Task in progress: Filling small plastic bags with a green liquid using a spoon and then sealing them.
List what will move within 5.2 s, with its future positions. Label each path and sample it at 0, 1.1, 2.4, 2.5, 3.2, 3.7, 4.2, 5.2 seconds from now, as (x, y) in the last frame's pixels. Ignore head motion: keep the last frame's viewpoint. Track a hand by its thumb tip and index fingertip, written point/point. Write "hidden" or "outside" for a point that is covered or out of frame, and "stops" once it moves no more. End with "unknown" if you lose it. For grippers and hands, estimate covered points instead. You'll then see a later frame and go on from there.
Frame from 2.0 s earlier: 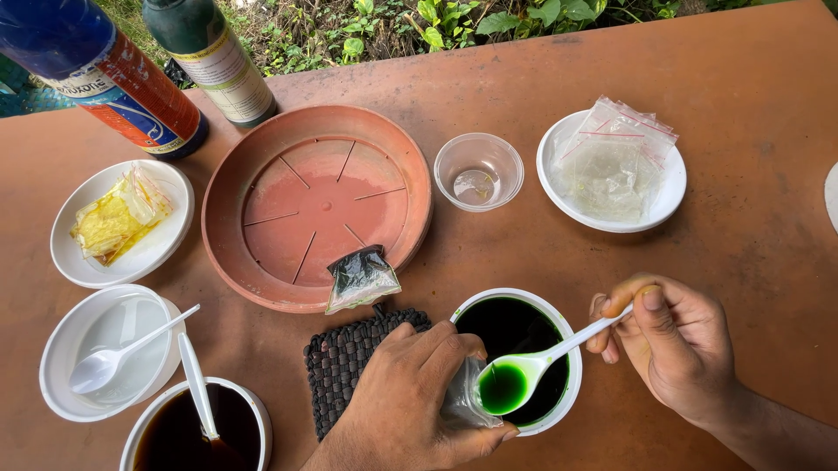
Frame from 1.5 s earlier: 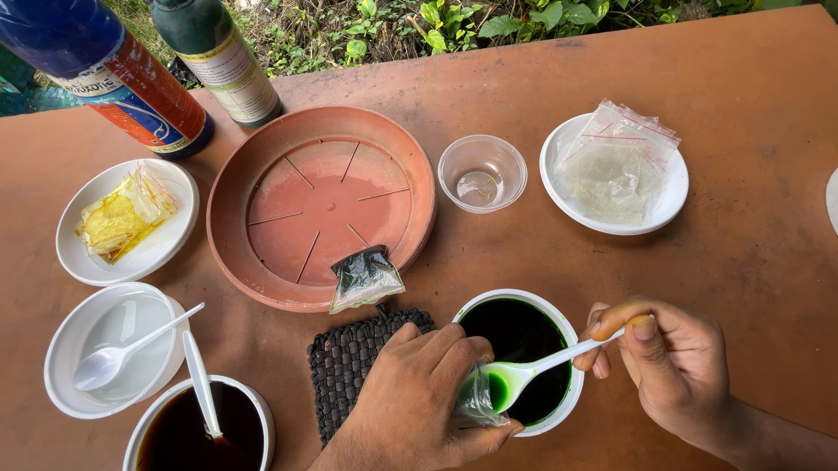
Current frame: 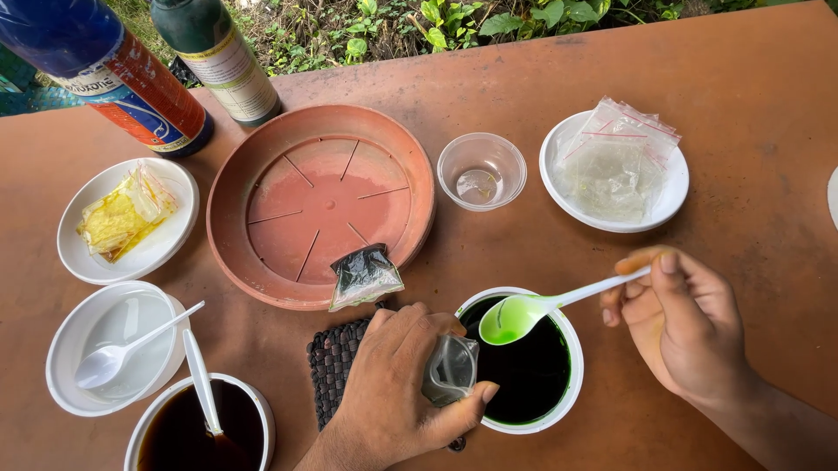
white plastic spoon with green stain: (555, 302) (529, 332) (534, 336) (535, 334) (543, 327) (557, 326) (547, 342) (512, 406)
small open clear plastic bag: (450, 369) (451, 365) (452, 372) (452, 372) (453, 373) (454, 375) (461, 381) (486, 403)
left hand: (495, 387)/(459, 340) (495, 397)/(460, 321) (505, 415)/(456, 347) (509, 419)/(456, 347) (508, 421)/(457, 348) (511, 424)/(458, 348) (520, 419)/(466, 354) (531, 434)/(487, 370)
right hand: (661, 261)/(623, 271) (594, 266)/(567, 295) (599, 266)/(572, 296) (600, 266)/(574, 295) (623, 271)/(588, 295) (648, 268)/(613, 291) (651, 307)/(610, 315) (576, 431)/(532, 395)

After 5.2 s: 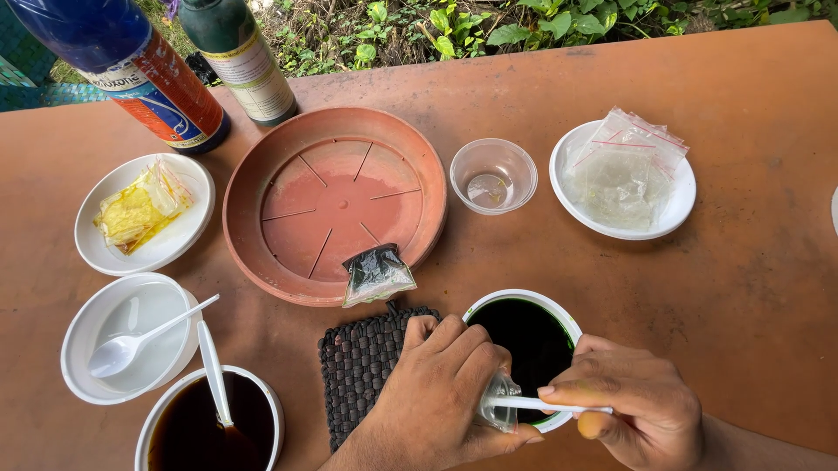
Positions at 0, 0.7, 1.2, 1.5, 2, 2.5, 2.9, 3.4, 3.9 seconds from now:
white plastic spoon with green stain: (526, 403) (559, 359) (547, 309) (542, 319) (548, 335) (553, 340) (556, 339) (557, 335) (562, 321)
small open clear plastic bag: (499, 400) (475, 390) (457, 362) (458, 361) (460, 365) (460, 366) (462, 372) (468, 373) (468, 369)
left hand: (543, 432)/(499, 369) (530, 420)/(482, 363) (510, 387)/(450, 342) (506, 387)/(455, 342) (507, 392)/(459, 342) (513, 397)/(459, 345) (515, 404)/(462, 352) (515, 415)/(474, 341) (509, 398)/(467, 350)
right hand: (591, 428)/(546, 393) (681, 326)/(623, 335) (632, 257)/(592, 276) (623, 263)/(584, 287) (620, 265)/(585, 295) (619, 266)/(586, 298) (621, 265)/(591, 294) (630, 261)/(597, 291) (640, 255)/(606, 283)

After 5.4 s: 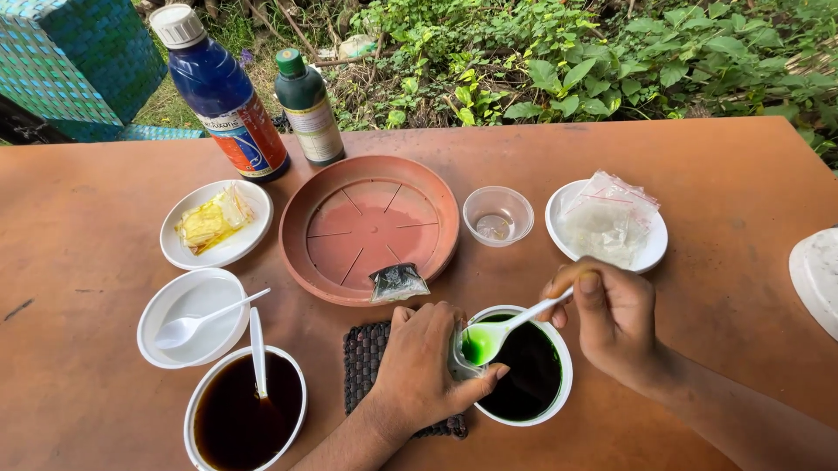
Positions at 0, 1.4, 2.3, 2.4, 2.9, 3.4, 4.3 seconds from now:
white plastic spoon with green stain: (511, 324) (504, 346) (540, 309) (533, 313) (521, 322) (524, 331) (533, 345)
left hand: (504, 370)/(460, 337) (506, 365)/(466, 337) (489, 370)/(451, 336) (486, 382)/(453, 334) (483, 380)/(460, 337) (491, 384)/(456, 341) (495, 394)/(462, 346)
right hand: (584, 277)/(552, 297) (546, 347)/(553, 341) (573, 282)/(573, 299) (563, 287)/(560, 302) (551, 297)/(551, 310) (547, 304)/(554, 319) (551, 315)/(567, 332)

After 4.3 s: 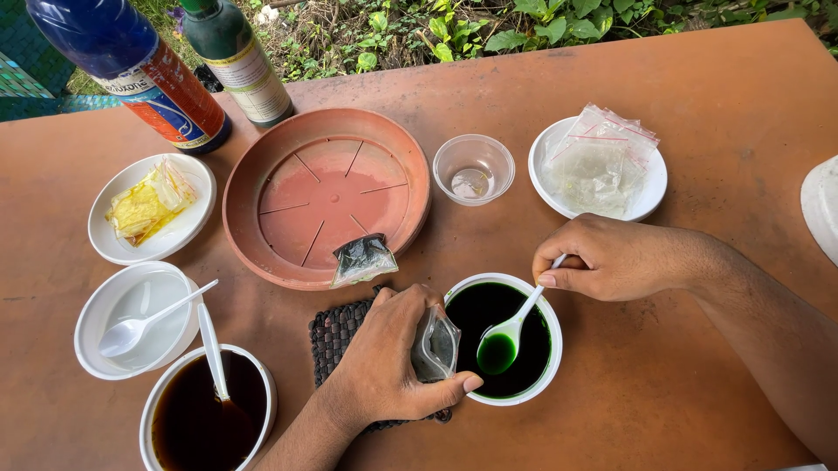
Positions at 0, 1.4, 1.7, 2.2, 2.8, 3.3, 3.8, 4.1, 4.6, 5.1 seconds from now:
white plastic spoon with green stain: (520, 315) (537, 312) (538, 290) (517, 275) (506, 284) (490, 307) (482, 313) (513, 268) (506, 278) (505, 290)
small open clear plastic bag: (436, 345) (435, 346) (436, 340) (441, 333) (434, 329) stops
left hand: (477, 381)/(439, 327) (476, 382)/(438, 325) (479, 376)/(431, 324) (488, 371)/(433, 320) (486, 357)/(428, 307) (485, 358)/(426, 311) (485, 357)/(427, 305) (480, 353)/(427, 301) stops
right hand: (538, 281)/(557, 297) (562, 275)/(582, 296) (578, 253)/(584, 272) (573, 242)/(572, 256) (565, 264)/(559, 265) (552, 301)/(563, 297) (541, 308)/(558, 309) (567, 244)/(564, 248) (543, 249)/(543, 263) (536, 259)/(537, 275)

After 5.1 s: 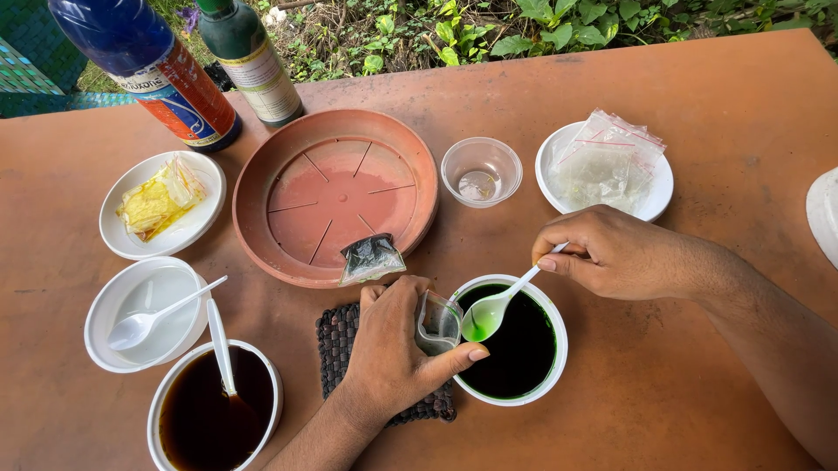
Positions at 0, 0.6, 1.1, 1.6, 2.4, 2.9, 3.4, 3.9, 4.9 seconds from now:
white plastic spoon with green stain: (511, 292) (511, 304) (518, 314) (526, 327) (535, 334) (537, 336) (540, 333) (536, 289) (511, 286)
right hand: (542, 261)/(542, 277) (541, 271)/(546, 288) (542, 280)/(552, 298) (547, 293)/(565, 305) (556, 301)/(573, 312) (555, 303)/(573, 313) (562, 293)/(579, 311) (571, 255)/(585, 275) (568, 266)/(561, 268)

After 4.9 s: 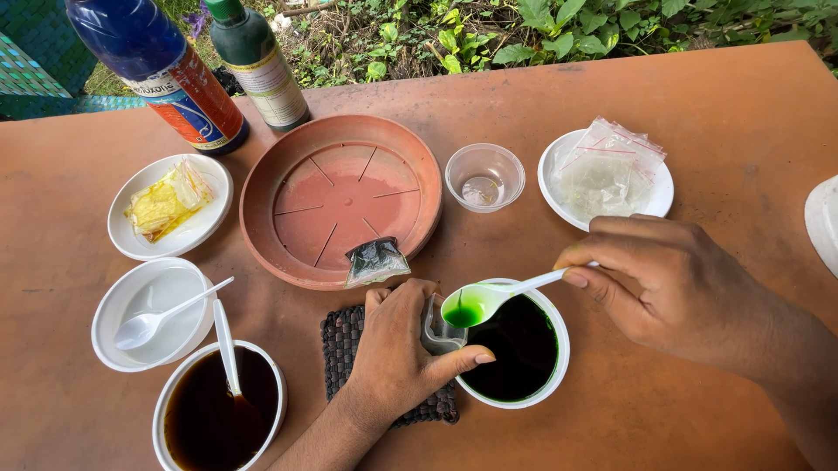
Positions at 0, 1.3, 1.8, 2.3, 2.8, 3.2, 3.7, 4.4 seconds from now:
white plastic spoon with green stain: (515, 289) (522, 292) (511, 299) (512, 310) (519, 326) (529, 335) (548, 337) (540, 279)
right hand: (572, 269)/(564, 272) (561, 261)/(566, 280) (541, 271)/(547, 291) (536, 280)/(545, 301) (540, 293)/(559, 308) (548, 301)/(565, 315) (566, 299)/(589, 316) (594, 248)/(592, 261)

